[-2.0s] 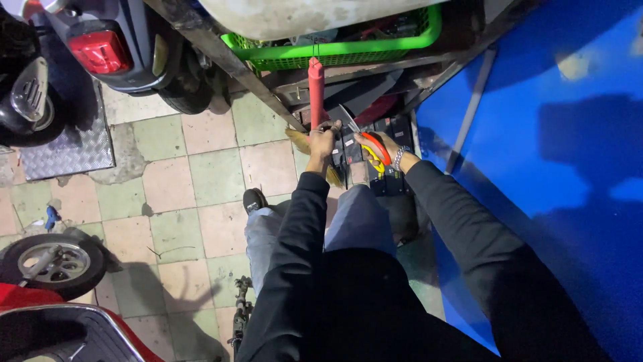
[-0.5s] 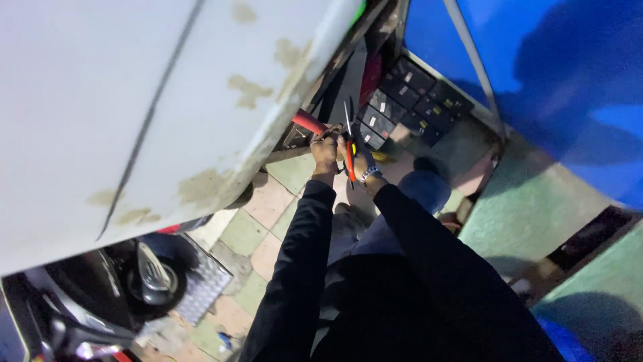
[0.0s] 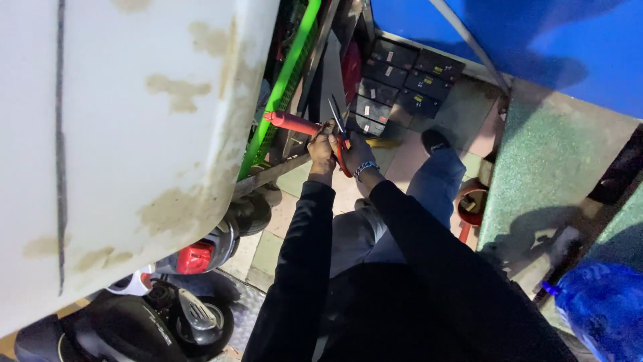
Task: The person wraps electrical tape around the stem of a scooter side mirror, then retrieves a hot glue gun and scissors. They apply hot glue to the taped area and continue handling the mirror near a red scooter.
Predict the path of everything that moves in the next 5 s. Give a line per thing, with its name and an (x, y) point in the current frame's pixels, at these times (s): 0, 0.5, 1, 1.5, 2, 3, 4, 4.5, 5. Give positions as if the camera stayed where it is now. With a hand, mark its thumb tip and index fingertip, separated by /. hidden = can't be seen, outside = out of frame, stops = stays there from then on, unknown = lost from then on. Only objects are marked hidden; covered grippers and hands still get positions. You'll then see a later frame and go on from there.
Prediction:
scissors with red and yellow handles: (342, 139) (340, 138) (338, 141) (343, 143) (370, 102) (353, 323) outside outside outside
black scooter side mirror: hidden hidden hidden hidden (364, 144) outside outside outside outside
small piece of black tape: hidden hidden hidden hidden hidden (289, 328) outside outside outside
left hand: (335, 121)/(331, 123) (331, 125)/(331, 126) (329, 128)/(329, 132) (342, 115)/(331, 123) (345, 109)/(338, 117) (288, 330)/(284, 322) outside outside outside
right hand: (330, 141)/(343, 139) (335, 140)/(343, 142) (336, 145)/(344, 144) (339, 154)/(345, 145) (356, 101)/(361, 95) (358, 311)/(349, 290) outside outside outside

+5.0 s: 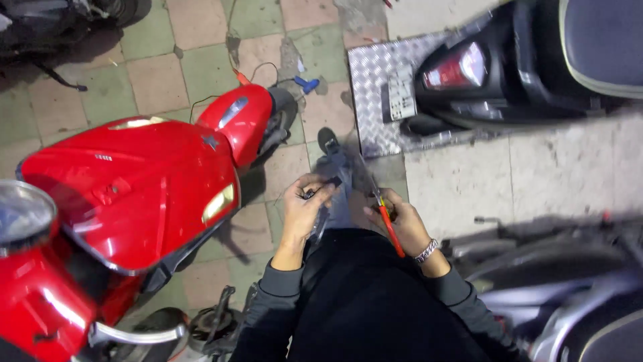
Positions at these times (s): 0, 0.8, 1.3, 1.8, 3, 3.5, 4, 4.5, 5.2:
scissors with red and yellow handles: (380, 203) outside outside outside outside stops
black scooter side mirror: (320, 218) outside outside outside outside outside outside outside outside
small piece of black tape: (336, 182) outside outside outside outside outside outside outside outside
left hand: (333, 188)/(327, 180) outside outside outside outside outside outside outside outside
right hand: (365, 214)/(373, 202) outside outside outside outside outside outside outside outside

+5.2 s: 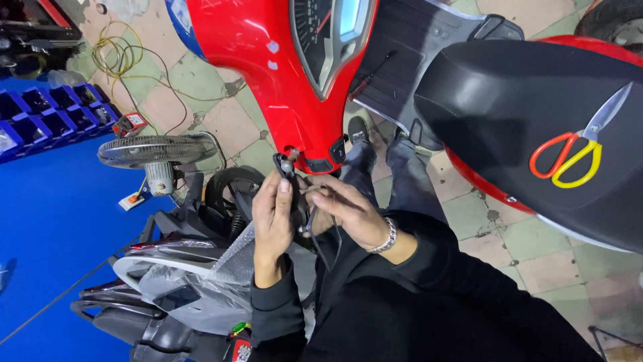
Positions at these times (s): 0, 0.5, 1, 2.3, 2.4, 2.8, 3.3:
black scooter side mirror: (313, 226) (313, 222) (304, 227) (330, 241) (321, 244) (307, 235) (314, 233)
small piece of black tape: (282, 177) (247, 208) (261, 200) (287, 200) (284, 190) (281, 165) (290, 165)
left hand: (281, 181)/(300, 188) (247, 208)/(235, 202) (256, 206)/(252, 195) (282, 210)/(278, 187) (279, 196)/(266, 171) (279, 173)/(278, 162) (290, 176)/(286, 161)
right hand: (311, 192)/(301, 182) (273, 224)/(277, 191) (285, 231)/(284, 197) (290, 205)/(293, 215) (275, 197)/(280, 211) (287, 172)/(287, 181) (300, 170)/(299, 168)

